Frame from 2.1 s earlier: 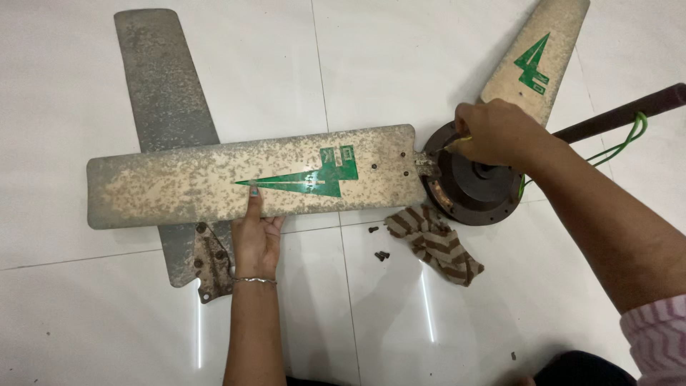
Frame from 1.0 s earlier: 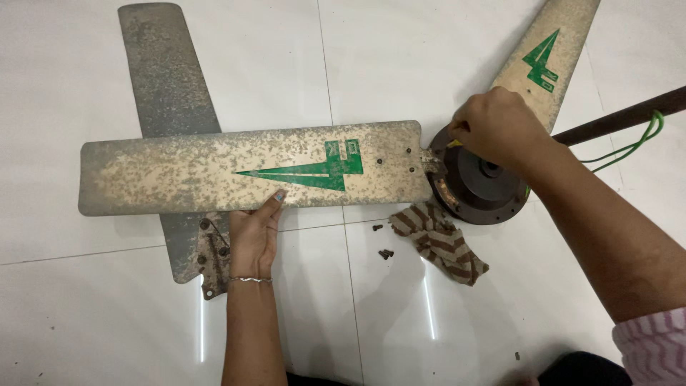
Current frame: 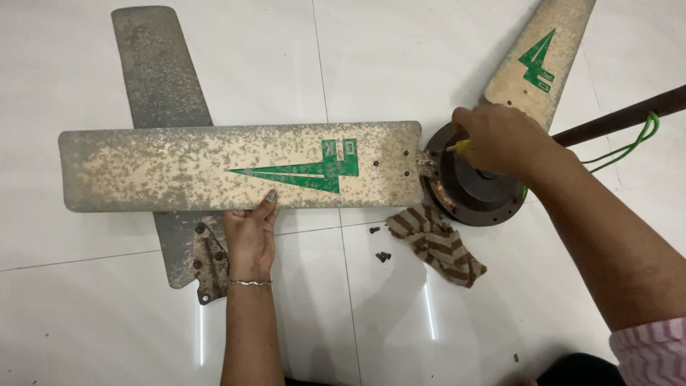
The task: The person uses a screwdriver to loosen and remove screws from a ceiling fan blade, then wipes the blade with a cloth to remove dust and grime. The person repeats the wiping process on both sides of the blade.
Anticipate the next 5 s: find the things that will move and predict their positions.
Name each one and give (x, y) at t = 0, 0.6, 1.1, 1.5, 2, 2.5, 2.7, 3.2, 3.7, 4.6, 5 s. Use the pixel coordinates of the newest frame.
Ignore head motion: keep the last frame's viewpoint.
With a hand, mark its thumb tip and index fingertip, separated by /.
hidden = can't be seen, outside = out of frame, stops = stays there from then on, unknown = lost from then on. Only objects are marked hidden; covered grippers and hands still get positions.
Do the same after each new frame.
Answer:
left hand: (272, 194)/(259, 184) (272, 194)/(260, 182) (272, 195)/(258, 181) (272, 192)/(257, 179) (273, 193)/(262, 181) (272, 193)/(261, 182) (272, 194)/(261, 182) (272, 193)/(260, 181) (271, 193)/(257, 181) (270, 193)/(261, 182) (271, 195)/(243, 180)
right hand: (471, 147)/(466, 129) (443, 147)/(457, 122) (459, 132)/(474, 132) (460, 138)/(458, 133) (480, 165)/(462, 150) (450, 146)/(461, 125) (480, 146)/(462, 140) (455, 143)/(466, 126) (460, 131)/(484, 142) (478, 141)/(469, 131) (455, 136)/(472, 135)

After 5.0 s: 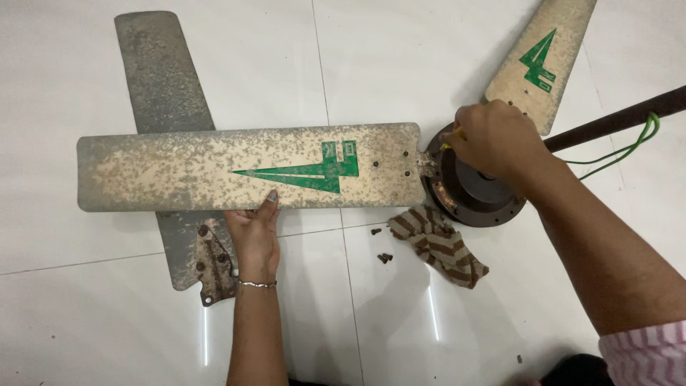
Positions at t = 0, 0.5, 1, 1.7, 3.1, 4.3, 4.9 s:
yellow screwdriver: (452, 139) (464, 139) (353, 270) (360, 302) stops
small dark screw: (381, 256) (381, 256) (381, 256) (381, 256) (387, 259) (400, 250) (435, 171)
left hand: (273, 197)/(245, 183) (276, 200)/(243, 183) (269, 193)/(243, 182) (265, 196)/(238, 181) (301, 206)/(278, 175) (297, 206)/(273, 181) (299, 203)/(273, 178)
right hand: (454, 138)/(471, 137) (470, 127)/(483, 140) (379, 278)/(370, 265) (441, 195)/(439, 175) (389, 267)/(380, 253) (402, 254)/(398, 243) (442, 173)/(439, 165)

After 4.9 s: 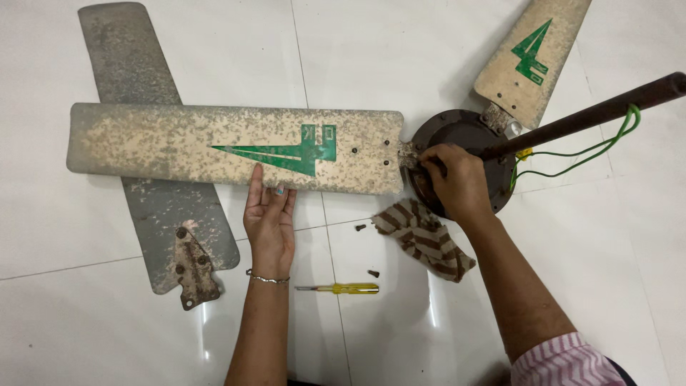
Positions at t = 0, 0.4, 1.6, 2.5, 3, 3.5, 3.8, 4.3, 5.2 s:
yellow screwdriver: (340, 288) (340, 288) (340, 288) (340, 288) (340, 288) (340, 288) (339, 291) (459, 171) (454, 168)
cream fan blade with green logo: (238, 147) (235, 141) (230, 135) stops
left hand: (284, 189)/(261, 164) (283, 193)/(229, 164) (285, 193)/(220, 173) stops
right hand: (428, 165)/(425, 157) (424, 175)/(417, 163) (424, 167)/(420, 159) (419, 165)/(425, 161) (424, 170)/(420, 165) (369, 288)/(373, 269) (361, 296)/(363, 285) (488, 177)/(475, 156) (480, 172)/(469, 155)

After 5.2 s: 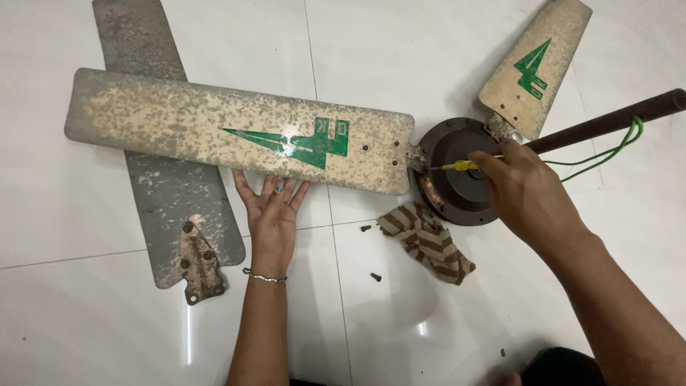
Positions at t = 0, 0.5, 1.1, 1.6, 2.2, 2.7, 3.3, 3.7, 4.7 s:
yellow screwdriver: (462, 165) (460, 165) (455, 169) (454, 157) (453, 164) (445, 166) (449, 157) (459, 165) (448, 160)
right hand: (486, 172)/(475, 155) (486, 171)/(474, 154) (455, 176)/(484, 179) (467, 153)/(472, 156) (459, 169)/(457, 156) (447, 163)/(472, 162) (444, 136)/(461, 138) (453, 178)/(448, 173) (452, 153)/(477, 157)

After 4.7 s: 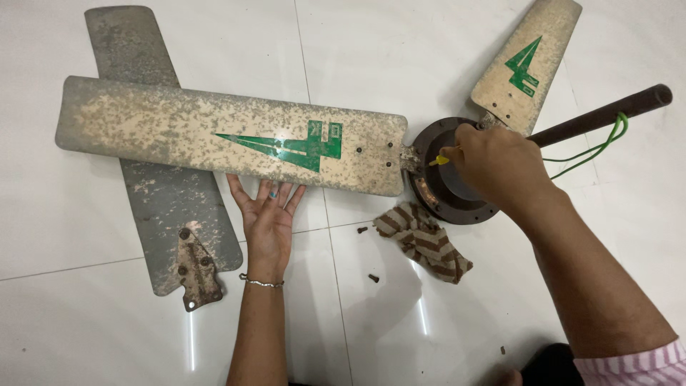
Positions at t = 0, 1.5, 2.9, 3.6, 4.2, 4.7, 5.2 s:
yellow screwdriver: (442, 160) (444, 162) (440, 156) (457, 162) (448, 158) (449, 167) (450, 174)
right hand: (445, 152)/(470, 156) (452, 163)/(466, 154) (447, 153)/(459, 151) (454, 162)/(472, 155) (465, 161)/(477, 154) (450, 157)/(458, 156) (461, 172)/(460, 193)

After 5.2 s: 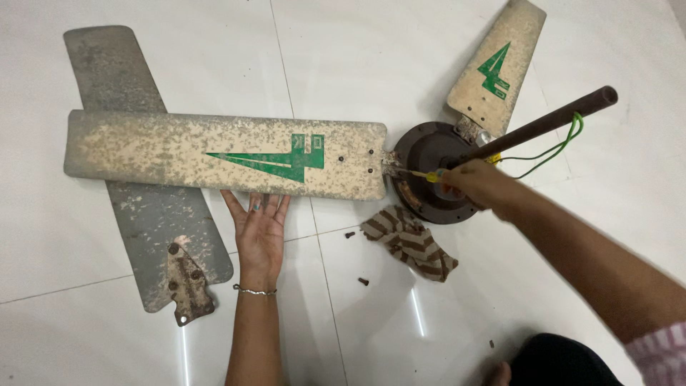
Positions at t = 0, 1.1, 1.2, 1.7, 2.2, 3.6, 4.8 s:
yellow screwdriver: (431, 177) (506, 165) (499, 168) (487, 161) (475, 146) (370, 218) (400, 230)
ceiling fan motor with downrod: (441, 173) (442, 176) (441, 181) (440, 168) (434, 155) stops
cream fan blade with green logo: (227, 153) (238, 150) (243, 153) (308, 43) (411, 14) (408, 21) (408, 21)
grey speckled fan blade: (154, 193) (154, 193) (154, 193) (154, 193) (154, 193) (143, 168) (145, 168)
left hand: (260, 203)/(223, 185) (259, 200)/(249, 186) (258, 197)/(249, 182) (328, 98)/(329, 94) (365, 188)/(309, 168) (202, 230)/(141, 226) (150, 230)/(106, 238)
right hand: (441, 175)/(441, 195) (464, 166)/(489, 153) (456, 172)/(475, 155) (448, 168)/(469, 157) (439, 149)/(467, 151) (378, 228)/(384, 222) (268, 259)/(270, 227)

